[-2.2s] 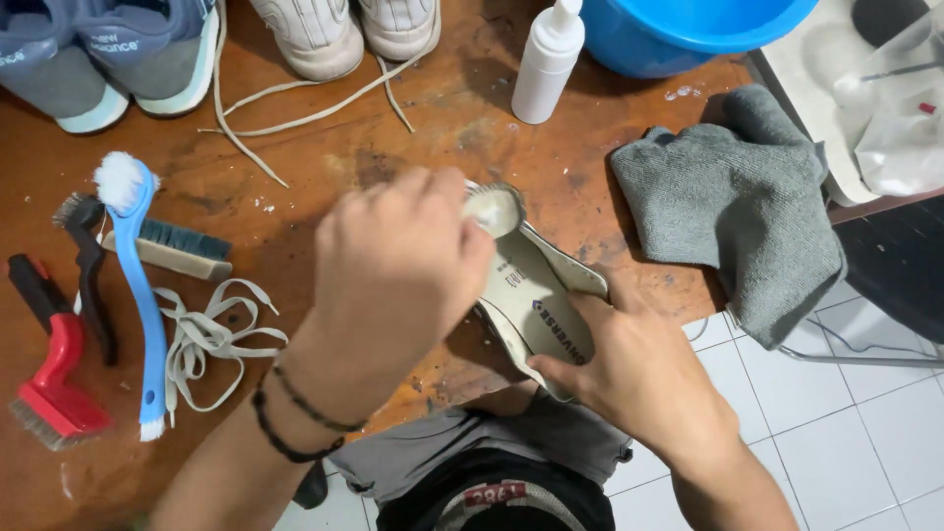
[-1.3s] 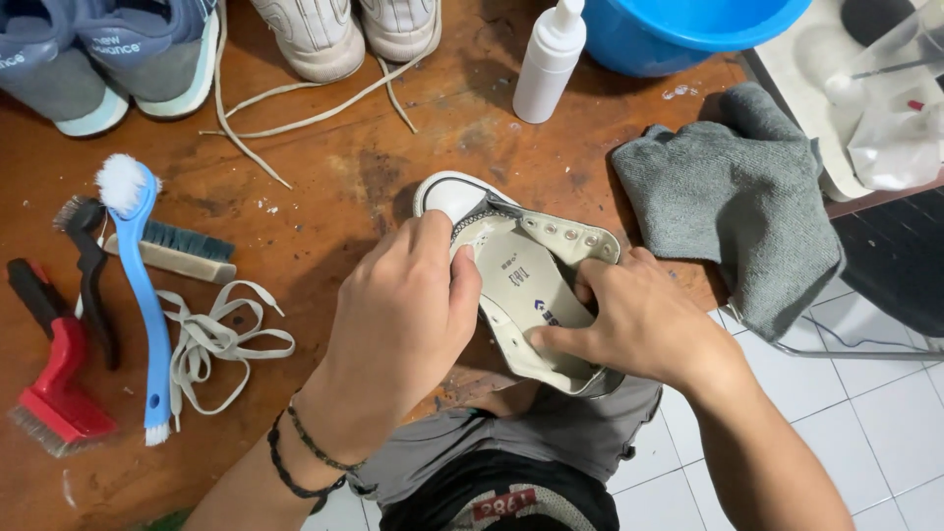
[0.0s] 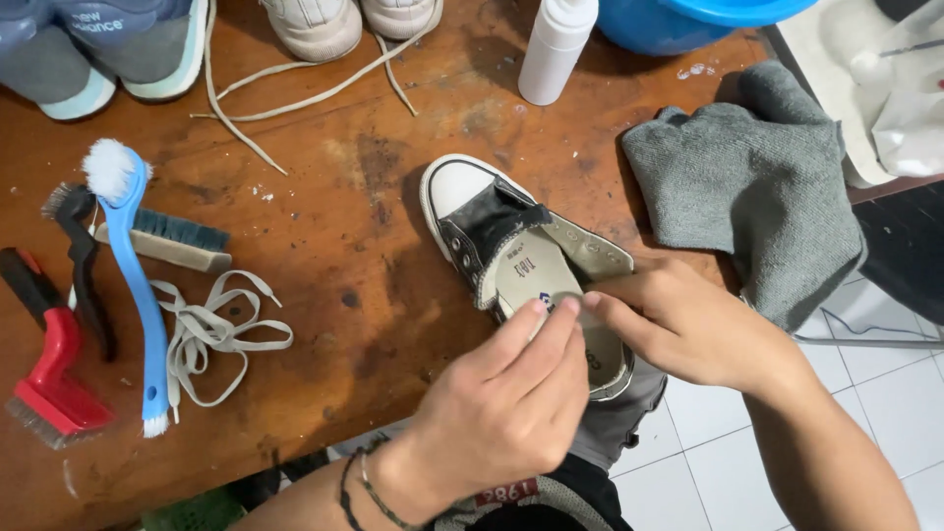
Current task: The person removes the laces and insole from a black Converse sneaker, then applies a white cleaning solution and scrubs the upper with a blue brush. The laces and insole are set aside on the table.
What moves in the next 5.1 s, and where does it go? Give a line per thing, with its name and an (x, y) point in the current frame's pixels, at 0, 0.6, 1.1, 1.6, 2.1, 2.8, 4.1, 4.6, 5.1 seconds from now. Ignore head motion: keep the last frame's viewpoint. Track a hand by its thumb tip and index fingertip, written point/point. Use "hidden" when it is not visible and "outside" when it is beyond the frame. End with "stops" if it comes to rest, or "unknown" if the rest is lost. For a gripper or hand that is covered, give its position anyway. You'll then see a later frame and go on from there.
black Converse sneaker: (524, 265) (526, 276) (507, 296) (478, 331) (475, 309) (493, 300) (526, 301) (515, 293) (498, 263)
beige Converse insole: (534, 280) (535, 303) (510, 314) hidden hidden hidden (402, 307) (404, 303) (489, 341)
left hand: (575, 352)/(576, 330) (572, 403)/(561, 340) (576, 425)/(554, 428) (374, 476)/(366, 468) (465, 418)/(473, 384) (468, 401)/(469, 325) (391, 328)/(370, 288) (414, 354)/(398, 313) (570, 461)/(568, 448)
right hand: (589, 297)/(635, 330) (655, 338)/(637, 361) (605, 367)/(530, 382) (476, 451)/(456, 386) (490, 452)/(462, 358) (523, 404)/(486, 348) (597, 327)/(551, 328) (585, 318)/(530, 315) (570, 304)/(514, 301)

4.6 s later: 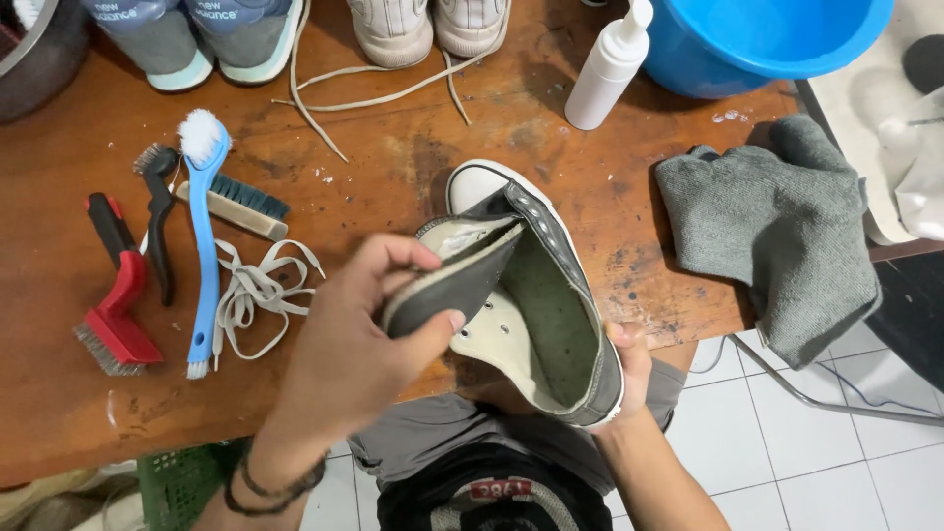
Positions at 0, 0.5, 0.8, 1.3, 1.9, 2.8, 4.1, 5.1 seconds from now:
black Converse sneaker: (543, 295) (529, 265) (534, 256) (542, 253) (543, 260) (550, 278) (598, 266) (557, 220)
beige Converse insole: (450, 280) (537, 308) (546, 320) (546, 315) (547, 282) (231, 290) (411, 209) (411, 209)
long blue brush with white bristles: (204, 236) (204, 236) (204, 236) (204, 236) (204, 236) (204, 236) (190, 212) (139, 155)
red brush with black grip: (122, 288) (122, 288) (122, 288) (122, 288) (122, 288) (122, 288) (79, 297) outside
small black wire brush: (159, 218) (159, 218) (159, 218) (159, 218) (159, 218) (159, 218) (120, 211) (37, 161)
wooden brush with dark green bristles: (239, 207) (239, 207) (239, 207) (239, 207) (239, 207) (239, 207) (230, 202) (176, 122)
bundled white shoelace: (261, 292) (261, 292) (261, 292) (261, 292) (261, 292) hidden (235, 266) (138, 199)
left hand: (455, 324)/(446, 287) (596, 418)/(593, 410) (611, 425)/(609, 428) (612, 420)/(605, 415) (596, 411)/(578, 341) (46, 433)/(58, 365) (291, 274)/(245, 215) outside/(43, 216)
right hand: (607, 325)/(555, 317) (594, 311)/(541, 302) (590, 303)/(542, 292) (581, 285)/(541, 274) (607, 309)/(558, 291) (616, 308)/(532, 285) (606, 390)/(654, 298) (665, 333)/(635, 331)

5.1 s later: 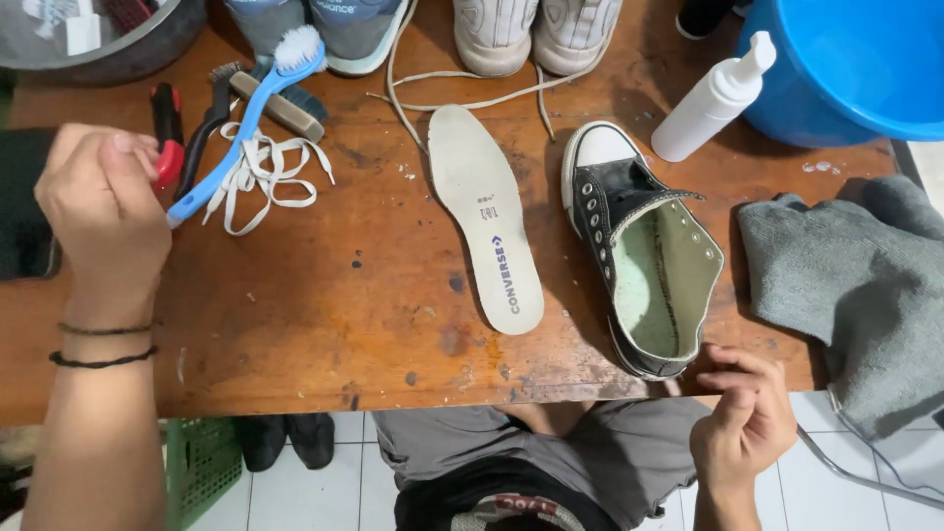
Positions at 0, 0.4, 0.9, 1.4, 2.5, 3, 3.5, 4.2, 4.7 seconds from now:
long blue brush with white bristles: (245, 130) (245, 130) (247, 126) (220, 73) (205, 176) (285, 48) (319, 179) (151, 182) (656, 370)
wooden brush with dark green bristles: (283, 103) (283, 103) (283, 103) (283, 103) (302, 106) (320, 98) (372, 137) (263, 132) (253, 125)
left hand: (112, 139)/(152, 179) (122, 143)/(131, 161) (269, 127)/(246, 81) (243, 57)/(231, 33) (319, 73)/(212, 50) (323, 60)/(295, 63) (368, 62)/(379, 77) (282, 79)/(201, 77) (659, 386)/(643, 343)
right hand: (742, 385)/(703, 376) (727, 362)/(698, 368) (723, 360)/(696, 372) (725, 363)/(696, 371) (565, 446)/(562, 444) (567, 428)/(563, 432) (567, 431)/(564, 438) (567, 430)/(564, 434) (612, 488)/(604, 409)

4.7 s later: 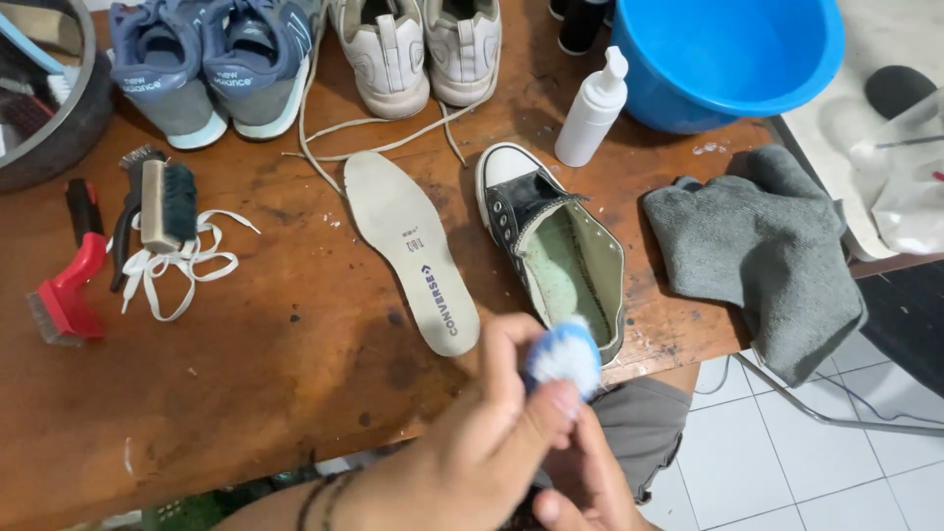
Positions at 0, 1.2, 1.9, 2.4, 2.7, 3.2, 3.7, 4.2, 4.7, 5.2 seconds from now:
black Converse sneaker: (552, 251) (555, 243) (474, 256) (419, 254) (468, 267) (456, 258) (421, 254) (443, 262) (434, 250) (425, 240)
long blue brush with white bristles: (562, 366) (826, 269) (708, 276) (606, 290) (577, 300) (559, 300) stops
white foam pump bottle: (592, 112) (592, 112) (592, 112) (592, 112) (592, 112) (592, 112) (596, 112) (565, 117) (518, 213) (537, 224)
left hand: (552, 381)/(546, 343) (630, 403)/(621, 318) (478, 309)/(443, 319) (422, 243)/(420, 287) (501, 388)/(468, 348) (461, 325)/(414, 347) (410, 256)/(443, 268) (426, 243)/(471, 241) (412, 244)/(453, 228) (434, 284)/(427, 209)
right hand: (550, 485)/(539, 411) (735, 286)/(817, 276) (562, 344)/(593, 293) (505, 390)/(527, 343) (508, 392)/(500, 341) (596, 284)/(602, 250) (579, 135)/(640, 124) (572, 140)/(587, 83) (505, 210)/(527, 167) (494, 260)/(518, 183)

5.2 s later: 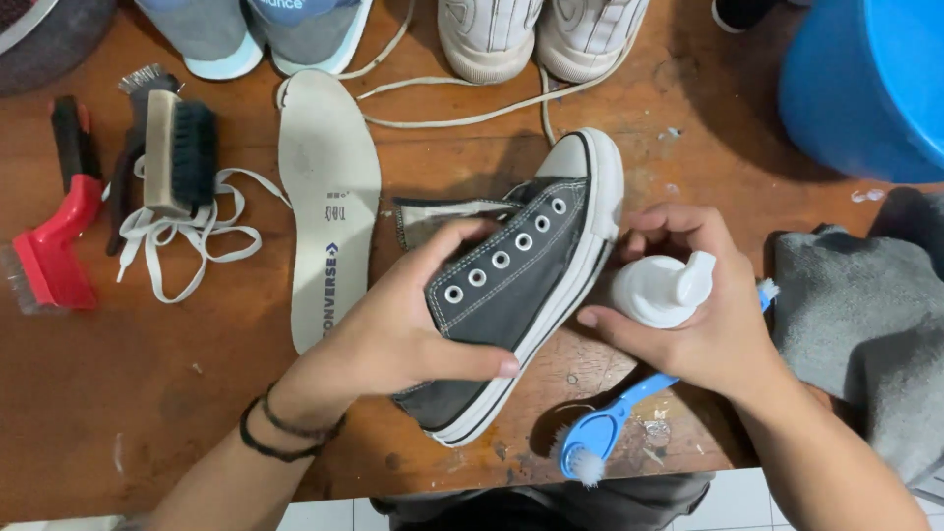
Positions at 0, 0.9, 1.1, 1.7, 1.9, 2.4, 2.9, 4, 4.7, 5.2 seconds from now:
black Converse sneaker: (504, 283) (492, 270) (486, 270) (480, 266) (480, 267) (479, 273) (464, 260) (484, 279) stops
white foam pump bottle: (659, 289) (643, 284) (649, 279) (644, 253) (647, 236) (641, 230) (661, 292) (574, 327) (736, 170) (736, 180)
left hand: (516, 366)/(511, 234) (494, 351)/(444, 327) (489, 353)/(447, 326) (473, 349)/(443, 324) (477, 344)/(467, 308) (456, 273)/(502, 232) (469, 294)/(511, 244) (476, 262)/(533, 257) (452, 276)/(498, 267) (459, 269)/(513, 254)
right hand: (586, 318)/(646, 225) (581, 300)/(630, 239) (596, 289)/(668, 229) (607, 278)/(704, 218) (622, 266)/(718, 192) (595, 265)/(688, 174) (612, 298)/(678, 237) (557, 347)/(545, 302) (707, 191)/(769, 118) (725, 242)/(820, 125)

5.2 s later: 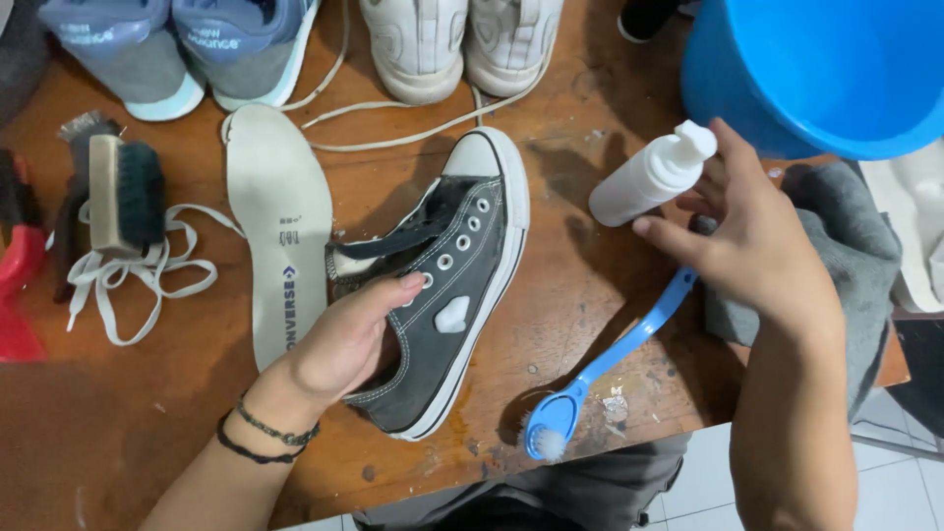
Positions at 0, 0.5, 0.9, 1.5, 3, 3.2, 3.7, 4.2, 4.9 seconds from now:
long blue brush with white bristles: (619, 350) (608, 365) (759, 410) (864, 41) outside outside hidden hidden (827, 181)
left hand: (416, 279)/(465, 260) (405, 277)/(455, 273) (412, 273)/(462, 265) (409, 271)/(442, 256) (422, 275)/(476, 262) (412, 273)/(466, 264) (414, 268)/(472, 257) (411, 274)/(465, 268) (406, 303)/(442, 275)
right hand: (646, 229)/(707, 123) (605, 393)/(572, 377) (762, 440)/(753, 405) (891, 60)/(851, 46) (937, 54)/(919, 27) outside outside unknown

